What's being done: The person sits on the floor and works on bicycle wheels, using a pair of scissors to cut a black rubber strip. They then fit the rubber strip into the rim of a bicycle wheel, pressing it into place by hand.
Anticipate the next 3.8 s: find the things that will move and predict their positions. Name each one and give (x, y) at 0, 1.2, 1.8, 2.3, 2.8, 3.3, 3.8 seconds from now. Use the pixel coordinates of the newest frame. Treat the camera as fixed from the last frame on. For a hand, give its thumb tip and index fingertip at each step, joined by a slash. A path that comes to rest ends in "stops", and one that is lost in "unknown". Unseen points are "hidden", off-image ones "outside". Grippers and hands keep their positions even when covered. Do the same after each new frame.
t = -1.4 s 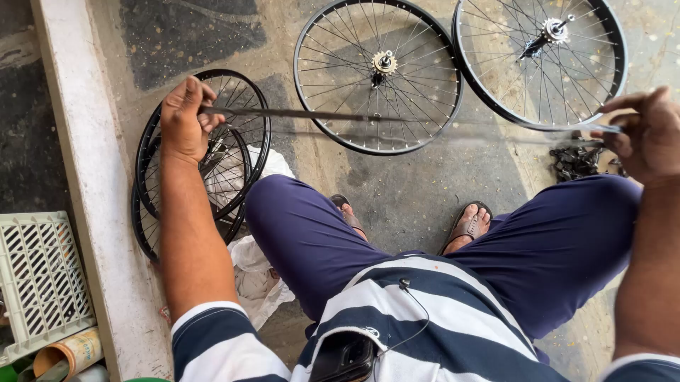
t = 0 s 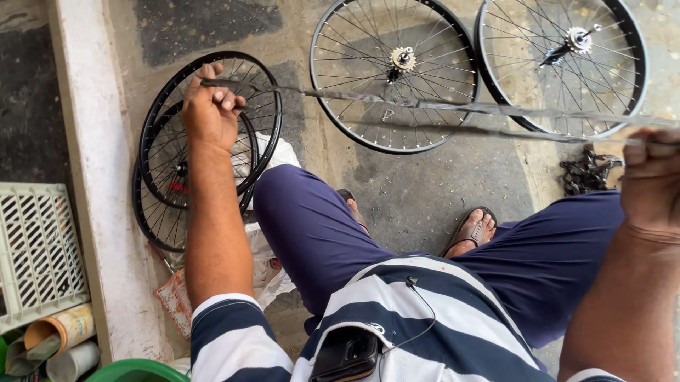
black rubber rim strip: (425, 105) (492, 141) (419, 156) (444, 153) (450, 149) (469, 159) (419, 151)
left hand: (203, 65)/(218, 68) (318, 101)/(313, 113) (413, 131)/(430, 153) (415, 148)/(419, 153) (391, 138)/(387, 143) (408, 146)/(405, 150) (387, 137)/(386, 140)
right hand: outside/(672, 151) (676, 154)/(671, 145) (495, 153)/(480, 137) (475, 158)/(469, 153) (509, 157)/(508, 158) (523, 167)/(523, 151) (462, 172)/(449, 174)

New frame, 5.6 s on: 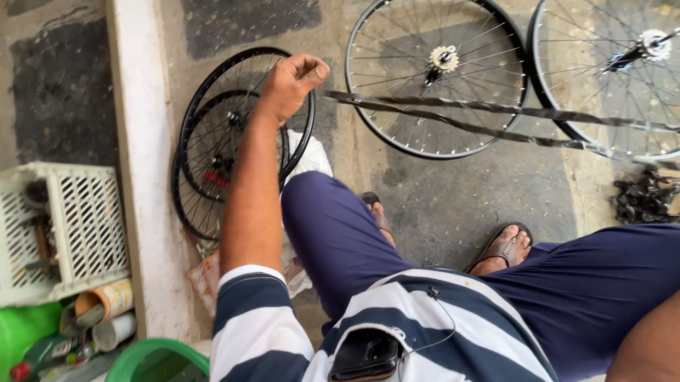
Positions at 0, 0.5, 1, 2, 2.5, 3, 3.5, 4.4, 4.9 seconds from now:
black rubber rim strip: hidden (589, 131) (614, 134) (536, 140) (543, 162) (560, 167) (563, 143) (519, 152) (508, 156)
black spoked bicycle wheel with brass sprocket: (437, 72) (437, 72) (398, 60) (464, 143) (424, 146) (430, 147) (464, 182) stops
left hand: (325, 65)/(323, 71) (363, 105)/(346, 115) (350, 65)/(329, 54) (447, 153)/(444, 100) (429, 148)/(412, 103) (426, 158)/(414, 121) (473, 207)/(460, 174) (483, 141)/(478, 142) (451, 147)/(445, 141)

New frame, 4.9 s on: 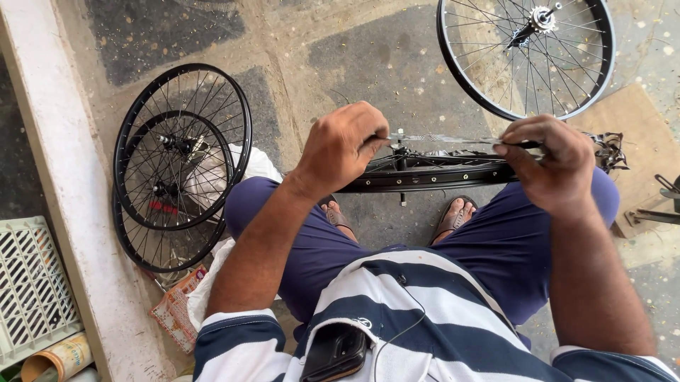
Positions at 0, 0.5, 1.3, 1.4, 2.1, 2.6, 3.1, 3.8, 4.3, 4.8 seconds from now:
black rubber rim strip: (444, 139) (455, 135) (469, 104) (471, 134) (438, 171) (436, 172) (452, 165) (470, 136) (449, 128) outside
black spoked bicycle wheel with brass sprocket: (404, 175) (404, 175) (404, 175) (404, 175) (404, 166) (403, 167) (408, 162) (410, 148) (405, 145) (459, 82)
left hand: (390, 139)/(383, 134) (388, 126)/(385, 123) (407, 103)/(400, 102) (404, 134)/(392, 138) (377, 176)/(356, 183) (375, 176)/(355, 182) (389, 164)/(415, 166) (415, 144)/(385, 132) (400, 136)/(361, 123) (187, 33)/(196, 28)
right hand: (499, 143)/(508, 145) (534, 152)/(529, 142) (544, 118)/(543, 123) (555, 135)/(554, 140) (502, 164)/(521, 172) (498, 165)/(516, 173) (495, 162)/(515, 168) (532, 139)/(532, 146) (523, 142)/(524, 145) outside

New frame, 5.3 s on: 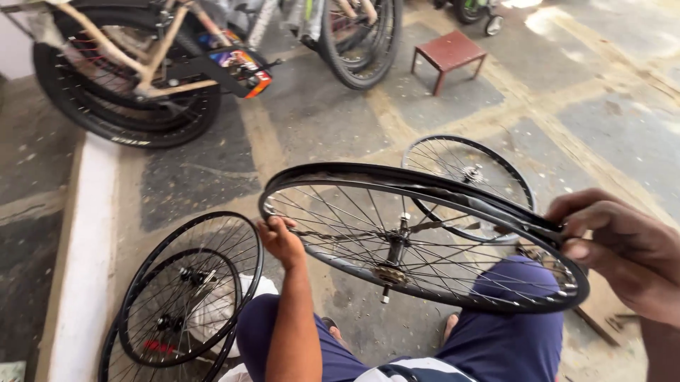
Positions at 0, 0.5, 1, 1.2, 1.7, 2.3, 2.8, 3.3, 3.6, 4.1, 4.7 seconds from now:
black rubber rim strip: (436, 185) (447, 183) (458, 191) (450, 182) (456, 186) (457, 205) (452, 198) (419, 191) (414, 184) (421, 188) (428, 173)
black spoked bicycle wheel with brass sprocket: (402, 240) (400, 242) (397, 244) (395, 242) (396, 241) (373, 238) (376, 241) (378, 234) (375, 234) (378, 235) (393, 238)
left hand: (270, 217)/(278, 220) (271, 220)/(280, 231) (270, 221)/(278, 231) (269, 221)/(278, 232) (268, 224)/(276, 234) (259, 224)/(268, 232) (260, 225)/(270, 233) (258, 224)/(267, 233) (260, 226)/(264, 233) (256, 224)/(267, 227) (265, 222)/(276, 229)
right hand: (571, 247)/(568, 239) (593, 212)/(592, 196) (596, 213)/(595, 199) (593, 199)/(599, 183) (631, 215)/(613, 194) (543, 236)/(548, 204) (558, 209)/(562, 203) (524, 276)/(538, 242) (515, 272)/(540, 251) (566, 285)/(566, 254) (531, 227)/(515, 210)

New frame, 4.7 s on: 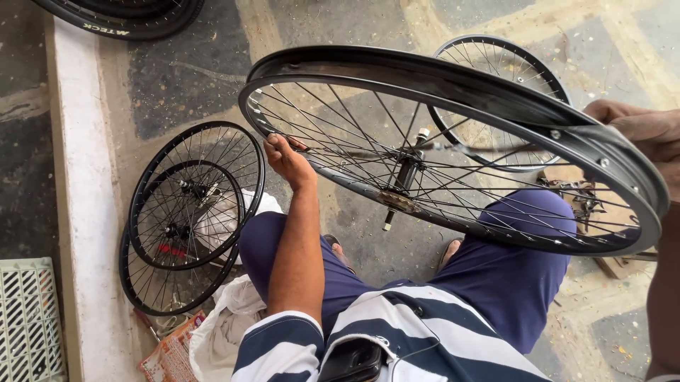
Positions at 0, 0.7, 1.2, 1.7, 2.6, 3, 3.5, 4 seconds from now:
black rubber rim strip: (478, 87) (451, 74) (483, 113) (470, 60) (588, 103) (551, 91) (374, 118) (352, 158)
black spoked bicycle wheel with brass sprocket: (414, 161) (416, 162) (415, 167) (413, 149) (401, 155) (399, 133) (358, 158) (352, 159)
left hand: (272, 135)/(284, 142) (272, 136)/(285, 142) (279, 136)/(289, 143) (271, 135)/(283, 141) (265, 143)/(277, 148) (316, 169)/(330, 165) (344, 191)/(364, 190) (390, 211)/(416, 212)
right hand: (602, 170)/(586, 145) (621, 174)/(623, 169) (656, 231)/(673, 227) (621, 239)/(644, 217) (541, 244)/(556, 236) (585, 223)/(620, 195) (501, 239)/(525, 223) (442, 249)/(461, 237)

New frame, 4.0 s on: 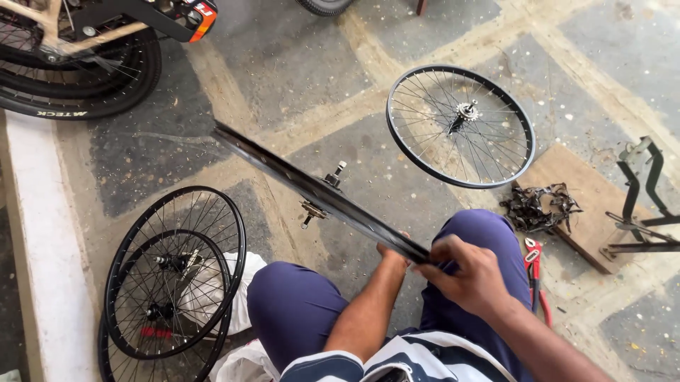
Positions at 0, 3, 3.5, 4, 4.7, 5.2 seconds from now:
black spoked bicycle wheel with brass sprocket: (324, 194) hidden hidden (308, 199) (301, 198) (302, 193)
orange-handled scissors: hidden (519, 327) (490, 304) (444, 270) (393, 254) (400, 250)
right hand: (421, 271)/(435, 257) (490, 331)/(489, 325) (502, 276)/(503, 266) (438, 247)/(435, 251) (372, 226)/(368, 236) (376, 219)/(373, 228)

